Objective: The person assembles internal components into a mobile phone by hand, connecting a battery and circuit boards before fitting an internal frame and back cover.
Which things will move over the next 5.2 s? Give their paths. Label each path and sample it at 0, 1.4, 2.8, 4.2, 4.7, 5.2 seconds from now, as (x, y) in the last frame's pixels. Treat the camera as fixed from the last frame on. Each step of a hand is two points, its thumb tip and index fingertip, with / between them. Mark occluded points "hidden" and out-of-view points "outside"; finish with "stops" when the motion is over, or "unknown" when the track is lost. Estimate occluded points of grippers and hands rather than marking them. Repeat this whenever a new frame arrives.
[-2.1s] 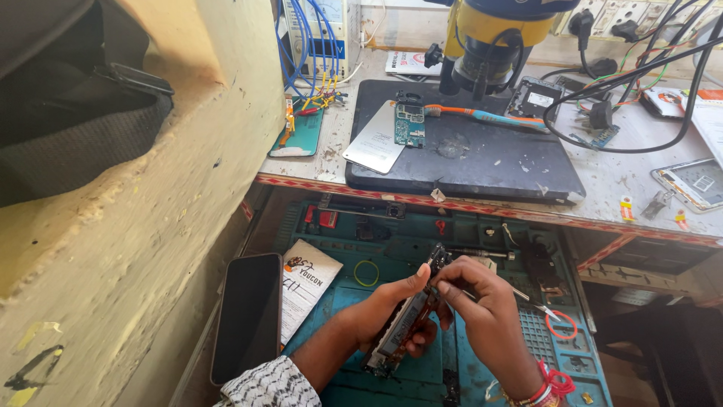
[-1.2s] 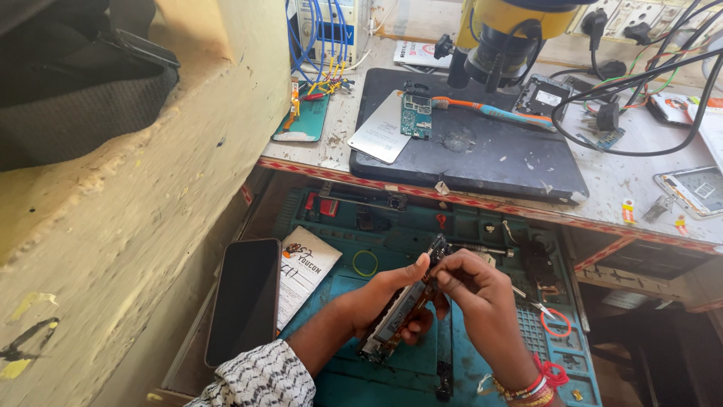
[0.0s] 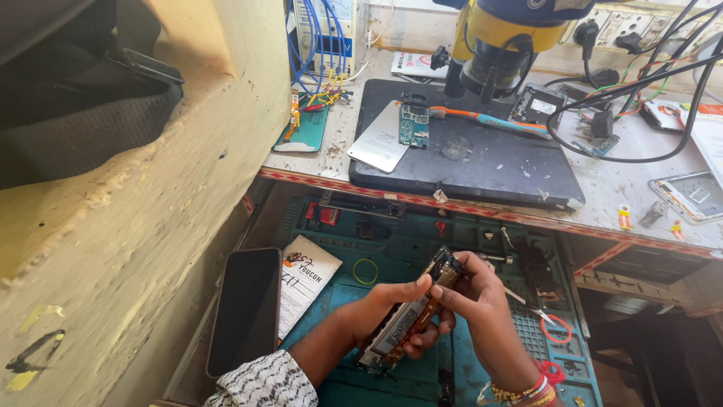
opened phone with exposed battery: (409, 313) (389, 286) (429, 281) (372, 285) stops
grey-blue phone back cover: (696, 197) (696, 197) (696, 197) (696, 197) (681, 196) (683, 200)
clear plastic packet with white label: (709, 138) (709, 138) (709, 138) (709, 138) (709, 138) outside
left hand: (421, 270)/(445, 315) (382, 232)/(407, 235) (409, 233)/(405, 231) (336, 221)/(384, 230) (335, 221)/(378, 230) (337, 225)/(378, 234)
right hand: (435, 286)/(438, 273) (415, 300)/(424, 276) (450, 290)/(441, 271) (640, 227)/(644, 219) (665, 211)/(681, 194) (690, 175)/outside

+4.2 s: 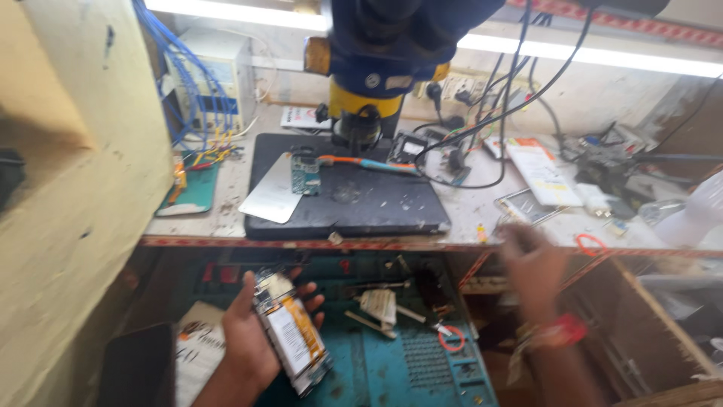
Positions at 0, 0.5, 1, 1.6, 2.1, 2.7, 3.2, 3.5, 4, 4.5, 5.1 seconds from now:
clear plastic packet with white label: (542, 173) (542, 173) (537, 165) (522, 160) (608, 115) (533, 152) (552, 133) (596, 162) (545, 199) (558, 182) (585, 170)
flat orange and white box: hidden hidden (520, 157) (520, 157) (520, 157) (534, 157) (542, 155) (532, 200) (532, 200) (549, 178) (579, 171)
left hand: (243, 272)/(296, 271) (242, 271)/(290, 273) (246, 275)/(290, 276) (248, 279)/(291, 279) (251, 276)/(292, 276) (257, 282)/(296, 283) (250, 285)/(291, 283) stops
right hand: (501, 234)/(503, 227) (518, 218)/(525, 204) (530, 188)/(565, 171) (525, 192)/(549, 189) (586, 169)/(597, 172) (534, 181)/(554, 171) (581, 157)/(586, 157) (628, 162)/(637, 153) (539, 228)/(557, 200) (570, 209)/(577, 188) (604, 201)/(618, 162)

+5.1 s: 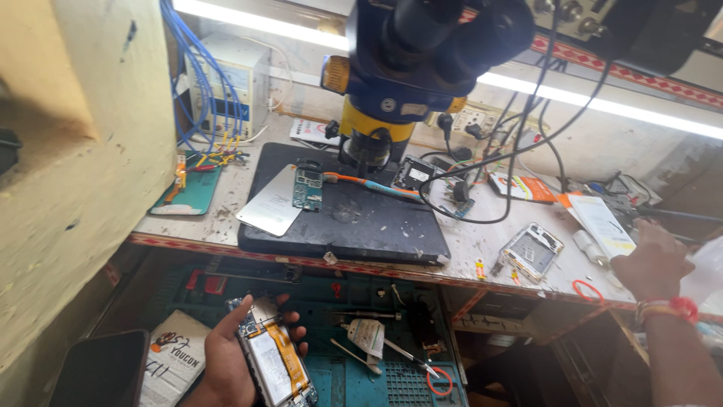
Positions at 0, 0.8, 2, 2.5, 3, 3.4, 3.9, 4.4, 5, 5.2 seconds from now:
opened phone with exposed battery: (271, 356) (275, 356) (276, 353) (287, 345) (282, 339) (284, 337) (283, 336) (284, 335) (282, 339) (293, 336)
white internal phone frame: (531, 251) (527, 253) (536, 267) (547, 247) (469, 342) outside (364, 395) (339, 368) (250, 339) (250, 343)
grey-blue phone back cover: (531, 251) (537, 252) (549, 263) (567, 242) (517, 336) outside outside outside stops
left hand: (247, 295)/(285, 298) (249, 293)/(287, 295) (249, 289)/(286, 292) (260, 284)/(295, 287) (258, 281)/(292, 283) (259, 280)/(293, 281) (260, 278)/(294, 280) (259, 279)/(294, 281) (232, 280)/(302, 268) (230, 283)/(300, 269)
right hand: (619, 259)/(637, 222) (521, 244)/(566, 217) (548, 271)/(577, 242) (537, 285)/(563, 255) (520, 375)/(536, 317) outside/(433, 377) outside/(440, 371) (495, 352)/(445, 320) (294, 355)/(323, 297) (291, 363)/(316, 309)

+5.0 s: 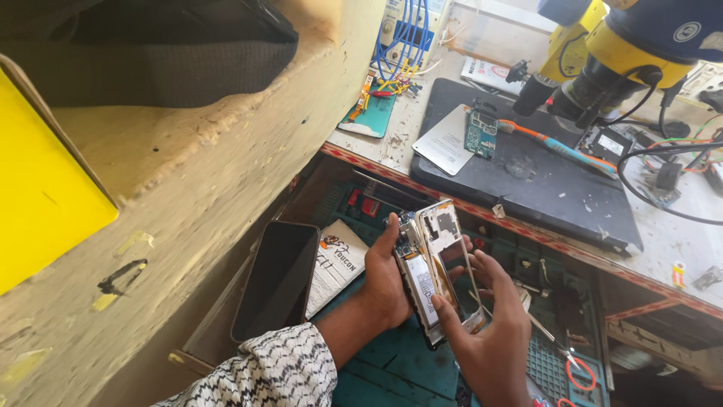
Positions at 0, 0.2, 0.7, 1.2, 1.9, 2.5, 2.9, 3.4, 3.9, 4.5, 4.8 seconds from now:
opened phone with exposed battery: (420, 280) (430, 281) (437, 291) (440, 292) (439, 293) (419, 264) (418, 263) (418, 264) (419, 265) stops
white internal phone frame: (452, 269) (444, 273) (439, 291) (442, 292) (439, 293) (419, 264) (418, 263) (418, 264) (419, 265) stops
left hand: (387, 212)/(450, 219) (383, 214)/(448, 219) (392, 219)/(450, 221) (397, 221)/(452, 225) (429, 238)/(461, 232) (390, 218)/(421, 200) (390, 224)/(421, 199) (391, 230)/(421, 201) (393, 233)/(427, 202) stops
right hand: (437, 299)/(477, 253) (432, 305)/(467, 262) (422, 310)/(462, 262) (427, 311)/(466, 263) (419, 320)/(459, 268) (484, 291)/(477, 277) (454, 300)/(440, 296) (462, 297)/(442, 295) (478, 290)/(453, 293) (537, 287)/(506, 291) (493, 295)/(478, 273)

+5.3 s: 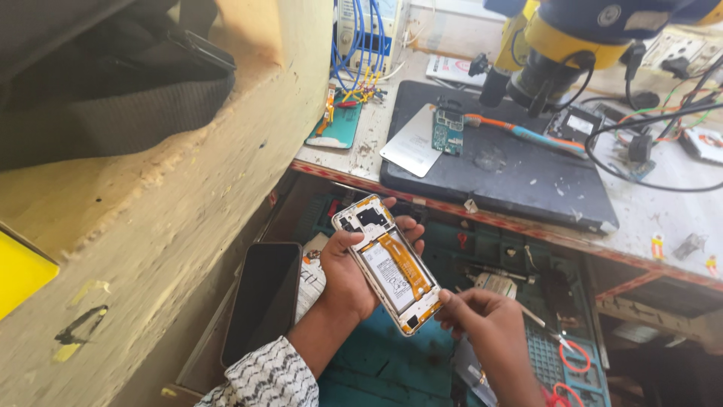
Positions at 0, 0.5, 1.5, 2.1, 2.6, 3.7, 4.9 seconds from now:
white internal phone frame: (390, 265) (400, 266) (390, 269) (436, 241) (434, 240) (437, 240) (386, 263)
left hand: (357, 233)/(392, 197) (364, 220)/(404, 199) (355, 218)/(384, 212) (342, 211)/(407, 212) (343, 210)/(406, 211) (351, 213)/(407, 211) (331, 215)/(375, 202)
right hand: (447, 293)/(442, 308) (456, 291)/(456, 276) (404, 332)/(428, 274) (485, 271)/(451, 267) (494, 265)/(458, 265) (464, 286)/(459, 265) (425, 308)/(434, 268)

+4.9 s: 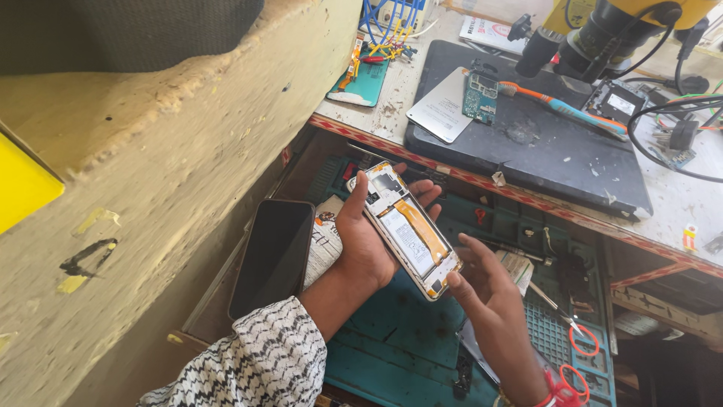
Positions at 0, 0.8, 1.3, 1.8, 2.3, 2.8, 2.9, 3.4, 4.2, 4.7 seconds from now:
opened phone with exposed battery: (406, 232) (412, 234) (412, 232) (414, 236) (419, 241) (422, 245) (416, 236) (405, 231) (404, 232) (407, 237)
white internal phone frame: (407, 231) (412, 234) (412, 232) (414, 236) (419, 241) (422, 245) (416, 236) (405, 231) (404, 232) (407, 237)
left hand: (355, 173)/(400, 166) (383, 194)/(417, 166) (383, 194)/(417, 165) (392, 197)/(428, 168) (390, 197)/(438, 169) (394, 196)/(446, 169) (382, 190)/(433, 161) (373, 192)/(415, 160) (371, 196)/(406, 163) (378, 201)/(414, 169)
right hand: (444, 279)/(456, 240) (469, 260)/(437, 260) (475, 257)/(442, 259) (468, 261)/(443, 263) (484, 257)/(453, 258) (477, 261)/(450, 259) (480, 261)/(449, 257) (452, 267)/(429, 262) (452, 274)/(424, 266) (467, 264)/(447, 260)

